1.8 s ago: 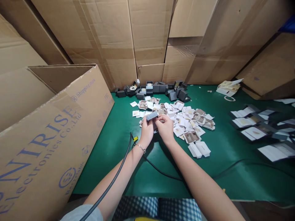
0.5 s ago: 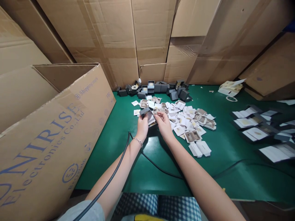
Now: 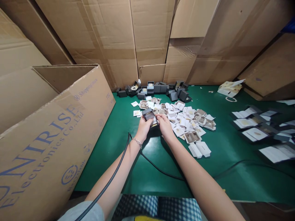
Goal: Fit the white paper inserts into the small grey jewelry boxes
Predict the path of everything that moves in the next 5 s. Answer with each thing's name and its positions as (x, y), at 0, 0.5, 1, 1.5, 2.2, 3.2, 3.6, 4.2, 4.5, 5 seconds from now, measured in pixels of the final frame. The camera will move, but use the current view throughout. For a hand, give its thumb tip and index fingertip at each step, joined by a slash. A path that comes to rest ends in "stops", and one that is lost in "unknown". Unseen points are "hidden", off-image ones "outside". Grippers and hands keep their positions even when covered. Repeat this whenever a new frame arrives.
small grey hinged jewelry box: (149, 115) (149, 116) (147, 114) (150, 115) (151, 116) (151, 116) (151, 116) (153, 117) (155, 118) (157, 119)
left hand: (154, 119)/(152, 113) (155, 121)/(153, 114) (153, 120)/(150, 114) (154, 118)/(151, 113) (158, 122)/(153, 113) (156, 122)/(151, 113) (154, 124)/(153, 115) (155, 124)/(154, 114) (155, 126)/(157, 115) (157, 129)/(158, 118)
right hand: (158, 116)/(155, 116) (157, 116)/(154, 116) (153, 119)/(152, 115) (153, 121)/(153, 116) (157, 120)/(152, 116) (158, 119)/(155, 119) (157, 119)/(155, 119) (155, 123)/(153, 115) (153, 121)/(153, 118) (157, 120)/(154, 120)

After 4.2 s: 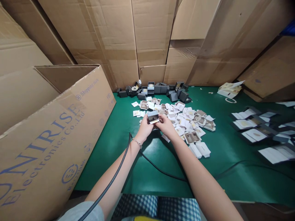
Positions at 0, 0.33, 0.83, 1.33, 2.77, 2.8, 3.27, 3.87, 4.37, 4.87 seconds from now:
left hand: (155, 124)/(154, 114) (156, 126)/(157, 115) (157, 129)/(159, 118) unknown
right hand: (155, 123)/(153, 115) (154, 121)/(154, 118) (157, 120)/(155, 120) (158, 120)/(153, 119) (156, 119)/(154, 119) (156, 120)/(154, 119) (156, 124)/(152, 118) (159, 127)/(152, 117) (157, 120)/(158, 112) (163, 115)/(163, 113)

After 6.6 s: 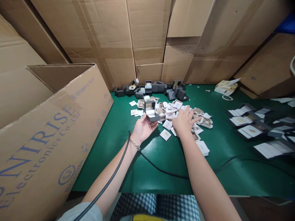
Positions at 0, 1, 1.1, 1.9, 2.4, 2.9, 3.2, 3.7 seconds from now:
small grey hinged jewelry box: (151, 112) (149, 115) (149, 116) (152, 118) (152, 116) (155, 118) (157, 118) (158, 118)
left hand: (147, 114)/(154, 114) (155, 119)/(146, 112) (155, 119)/(147, 111) (158, 122)/(149, 113) (158, 121)/(148, 113) (160, 123)/(152, 115) (158, 125)/(153, 115) (148, 113)/(152, 113)
right hand: (178, 117)/(179, 113) (162, 112)/(162, 110) (160, 113)/(160, 111) (157, 112)/(154, 111) (157, 112)/(159, 107) (157, 111)/(156, 112) (159, 112)/(158, 113) (163, 113)/(161, 111)

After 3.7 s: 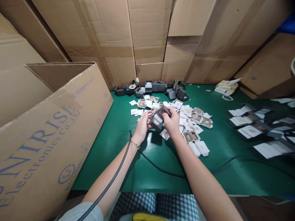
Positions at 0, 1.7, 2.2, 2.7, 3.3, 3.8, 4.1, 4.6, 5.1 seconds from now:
small grey hinged jewelry box: (159, 117) (143, 113) (145, 114) (149, 116) (150, 118) (150, 119) (149, 119) (152, 121) (153, 123)
flat white paper lid insert: (161, 113) (143, 108) (143, 109) (149, 112) hidden hidden hidden hidden hidden
folded white paper tray insert: hidden (154, 113) (162, 110) (161, 111) (159, 112) stops
left hand: (148, 112)/(152, 112) (138, 112)/(144, 110) (145, 113)/(147, 110) (150, 115)/(152, 113) (152, 115)/(153, 113) (151, 116)/(152, 114) (150, 117)/(153, 115) (154, 119)/(156, 113) (157, 122)/(159, 116)
right hand: (163, 112)/(161, 110) (152, 124)/(148, 117) (161, 110)/(165, 105) unknown

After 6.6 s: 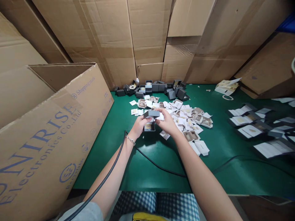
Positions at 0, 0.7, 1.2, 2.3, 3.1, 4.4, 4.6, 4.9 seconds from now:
small grey hinged jewelry box: (150, 120) (143, 115) (149, 118) (148, 118) (146, 116) (153, 120) stops
left hand: (152, 118)/(154, 117) (145, 113)/(150, 111) (151, 117)/(153, 115) (150, 117)/(152, 117) (148, 115)/(152, 113) (155, 119)/(157, 119) stops

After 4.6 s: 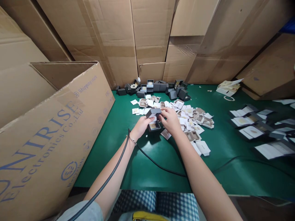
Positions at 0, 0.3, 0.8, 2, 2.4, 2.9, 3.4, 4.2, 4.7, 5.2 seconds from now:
small grey hinged jewelry box: (154, 119) (155, 120) (153, 118) (156, 120) (153, 118) (148, 114) stops
folded white paper tray insert: hidden hidden hidden hidden (160, 115) (157, 114) (162, 112) (158, 113) (153, 113) (155, 114)
left hand: (156, 118)/(158, 118) (157, 119)/(158, 118) (154, 116)/(156, 115) (158, 119)/(159, 116) (155, 117)/(157, 115) (151, 114)/(154, 109) (150, 113)/(154, 109) (149, 113)/(153, 111) (146, 114)/(150, 112) (148, 115)/(152, 114)
right hand: (160, 116)/(156, 114) (160, 116)/(157, 114) (158, 114)/(157, 114) (161, 114)/(159, 114) (161, 114)/(158, 115) (159, 114)/(155, 112) (167, 107)/(168, 110) (162, 110)/(159, 109) (156, 118)/(153, 109) (156, 119)/(154, 112)

